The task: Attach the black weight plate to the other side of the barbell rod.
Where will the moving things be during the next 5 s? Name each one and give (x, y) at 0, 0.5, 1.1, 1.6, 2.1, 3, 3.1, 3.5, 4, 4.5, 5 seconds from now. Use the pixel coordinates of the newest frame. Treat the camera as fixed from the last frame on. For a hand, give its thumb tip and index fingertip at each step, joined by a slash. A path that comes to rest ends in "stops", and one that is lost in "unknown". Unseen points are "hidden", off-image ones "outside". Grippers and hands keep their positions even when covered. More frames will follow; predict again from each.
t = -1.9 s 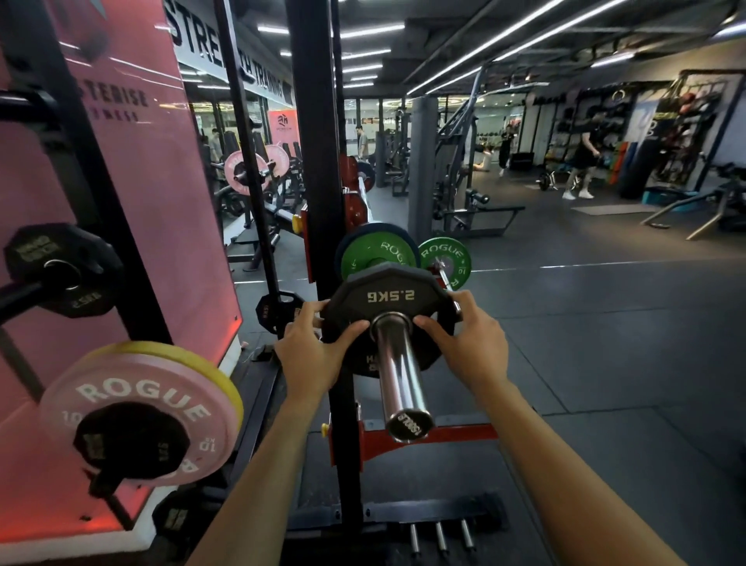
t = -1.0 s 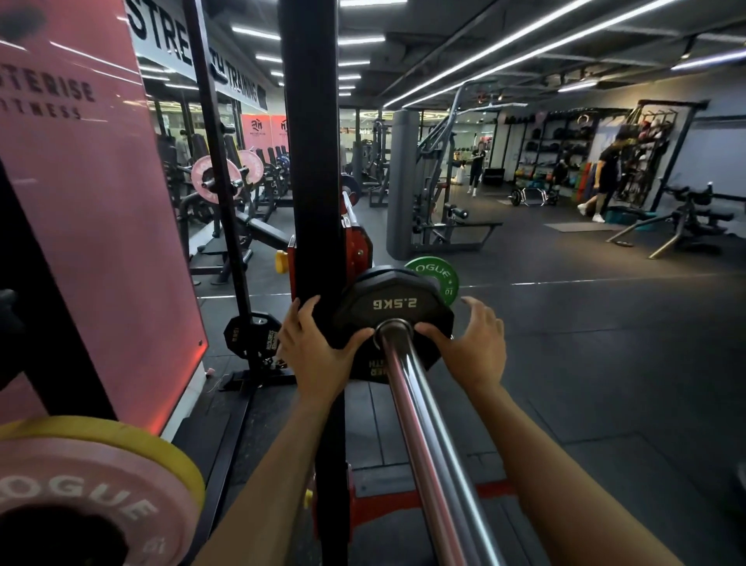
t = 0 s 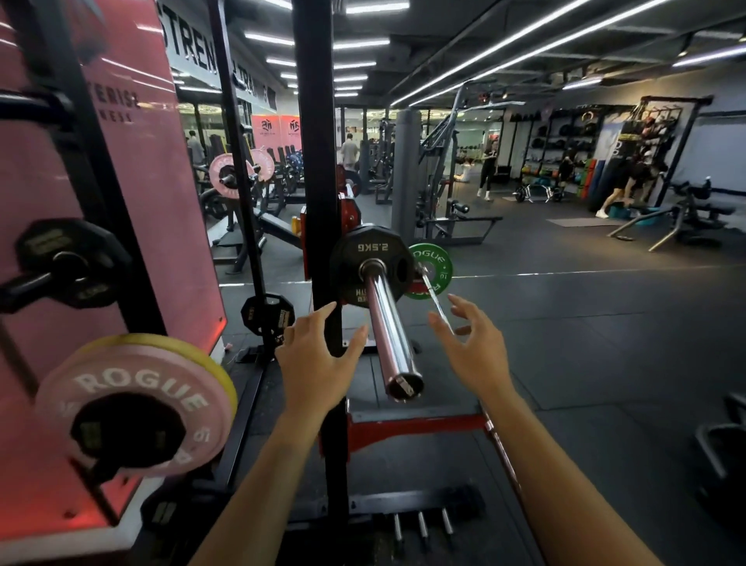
black 2.5 kg weight plate: (73, 264) (73, 264) (73, 264) (73, 264) (73, 264) (82, 257) (79, 257) (60, 264) outside outside (218, 440)
left hand: (364, 325)/(334, 303) (330, 402)/(299, 357) outside outside outside (35, 257)/(43, 261) (28, 255)/(44, 263) (12, 262)/(23, 263) outside outside (176, 408)/(196, 367)
right hand: (433, 314)/(450, 293) (401, 390)/(428, 348) outside outside (2, 285)/(49, 264) (83, 247)/(123, 236) (81, 247)/(123, 235) (62, 255)/(117, 246) outside/(34, 293) outside/(15, 428) (248, 467)/(338, 454)

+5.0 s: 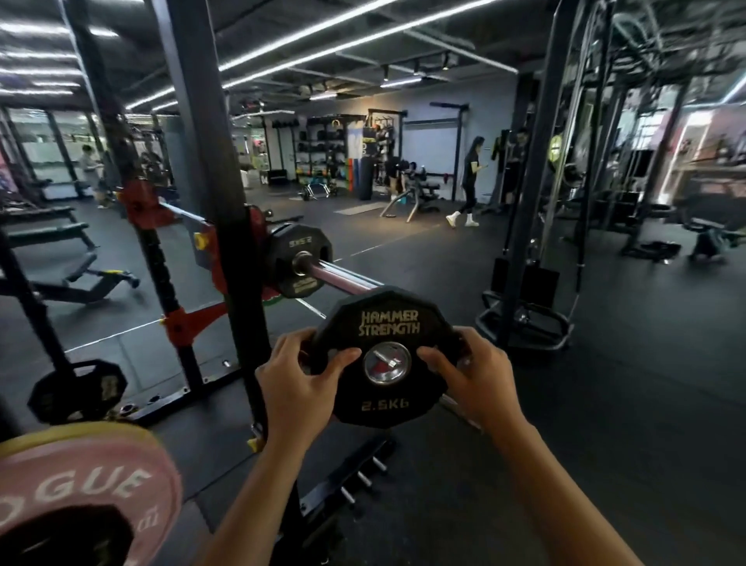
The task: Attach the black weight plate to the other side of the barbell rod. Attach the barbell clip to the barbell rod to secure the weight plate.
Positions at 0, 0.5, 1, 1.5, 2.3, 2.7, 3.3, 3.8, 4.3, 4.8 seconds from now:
black 2.5 kg weight plate: (386, 356) (421, 307) (417, 298) (369, 284) (308, 257) (310, 258) (352, 250) (352, 250) (352, 250) hidden
left hand: (356, 347)/(325, 332) (404, 298)/(376, 293) (408, 299)/(379, 299) (364, 284)/(335, 288) (298, 256)/(246, 252) (301, 254)/(246, 255) (367, 260)/(324, 258) (427, 278)/(384, 269) (495, 272)/(462, 259) (587, 231)/(557, 226)
right hand: (427, 347)/(442, 333) (451, 298)/(456, 289) (438, 287)/(427, 278) (385, 273)/(382, 265) (324, 251)/(337, 233) (325, 254)/(342, 236) (395, 258)/(393, 240) (446, 276)/(438, 257) (505, 273)/(505, 259) (599, 238)/(598, 230)

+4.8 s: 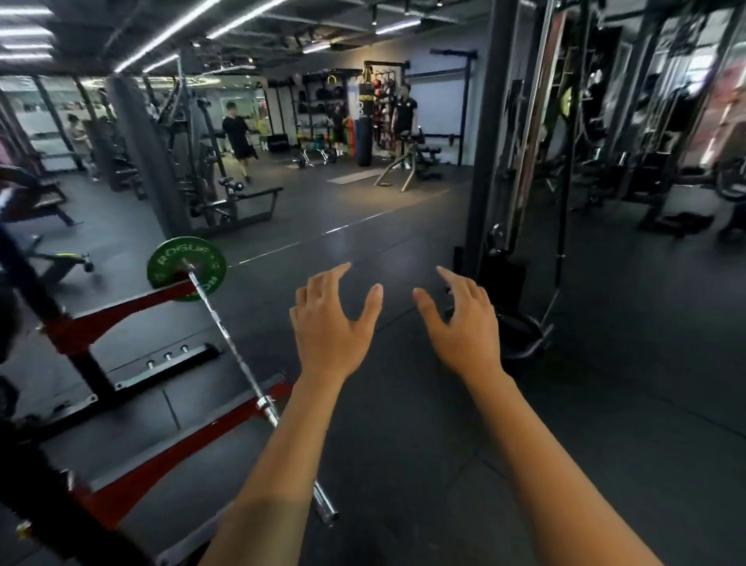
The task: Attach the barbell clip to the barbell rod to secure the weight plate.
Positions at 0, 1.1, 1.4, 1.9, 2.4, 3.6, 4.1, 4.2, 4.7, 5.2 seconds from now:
left hand: (378, 284)/(349, 262) (386, 185)/(372, 182) (373, 168)/(357, 166) (336, 167)/(322, 167) (305, 158)/(296, 158) (229, 152)/(219, 153) (191, 156)/(180, 156) (181, 155)/(171, 155) (141, 160)/(131, 161) (101, 165)/(90, 167)
right hand: (418, 291)/(440, 266) (403, 186)/(409, 180) (384, 172)/(387, 168) (345, 168)/(347, 165) (321, 157)/(323, 156) (234, 152)/(234, 149) (195, 156)/(194, 155) (186, 156)/(185, 155) (147, 159)/(144, 158) (108, 163)/(105, 162)

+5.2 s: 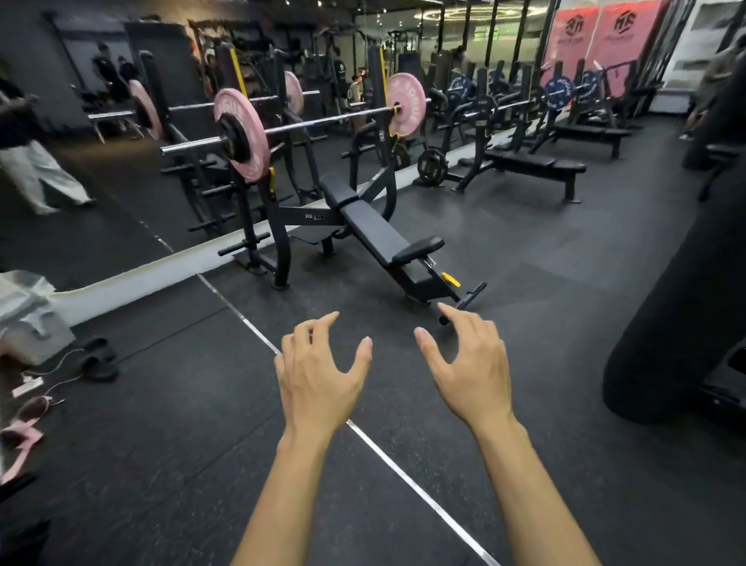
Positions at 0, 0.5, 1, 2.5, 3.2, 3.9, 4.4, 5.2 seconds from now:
left hand: (367, 337)/(336, 311) (239, 253)/(206, 248) (130, 213)/(102, 213) outside outside outside outside outside
right hand: (420, 330)/(438, 306) (263, 241)/(268, 227) (160, 202)/(163, 192) outside outside outside outside outside

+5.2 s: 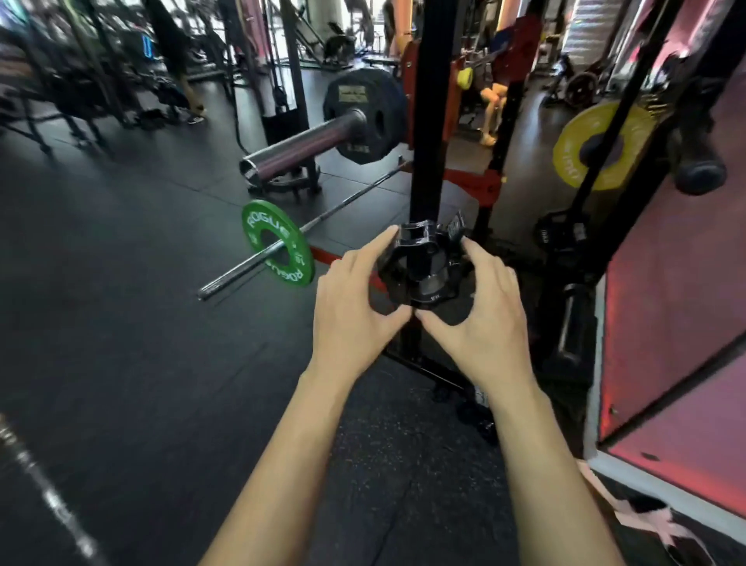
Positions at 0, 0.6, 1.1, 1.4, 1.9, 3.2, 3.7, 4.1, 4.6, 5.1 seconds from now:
black barbell clip: (424, 265) (183, 215) (201, 172) (213, 160) (206, 146) (307, 126) (338, 113) (343, 111) stops
left hand: (411, 303)/(394, 229) (209, 263)/(180, 192) (222, 215)/(206, 158) (243, 202)/(230, 151) (239, 195)/(242, 148) (315, 164)/(307, 121) (342, 141)/(338, 121) (352, 134)/(342, 100) (345, 132)/(352, 88) (347, 134)/(349, 91)
right hand: (418, 311)/(461, 238) (214, 262)/(230, 195) (228, 215)/(243, 161) (241, 203)/(253, 152) (239, 195)/(253, 145) (327, 167)/(337, 126) (357, 147)/(373, 102) (365, 143)/(373, 112) (369, 137)/(367, 106) (368, 143)/(369, 94)

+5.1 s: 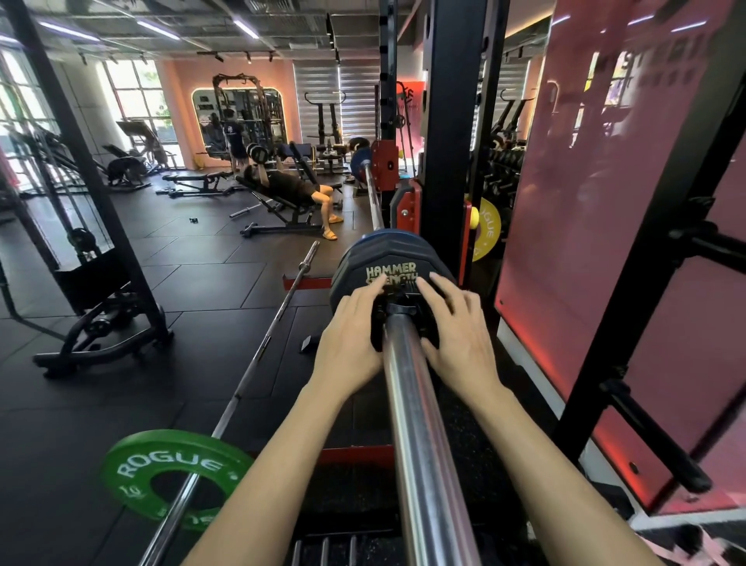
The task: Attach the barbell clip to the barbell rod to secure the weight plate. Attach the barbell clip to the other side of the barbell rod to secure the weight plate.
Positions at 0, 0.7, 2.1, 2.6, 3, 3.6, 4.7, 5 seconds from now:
black barbell clip: (401, 310) (400, 309) (389, 321) (389, 321) (389, 321) hidden hidden hidden
left hand: (392, 335)/(385, 276) (362, 344)/(375, 288) outside unknown
right hand: (426, 338)/(427, 276) (400, 331)/(419, 286) outside unknown

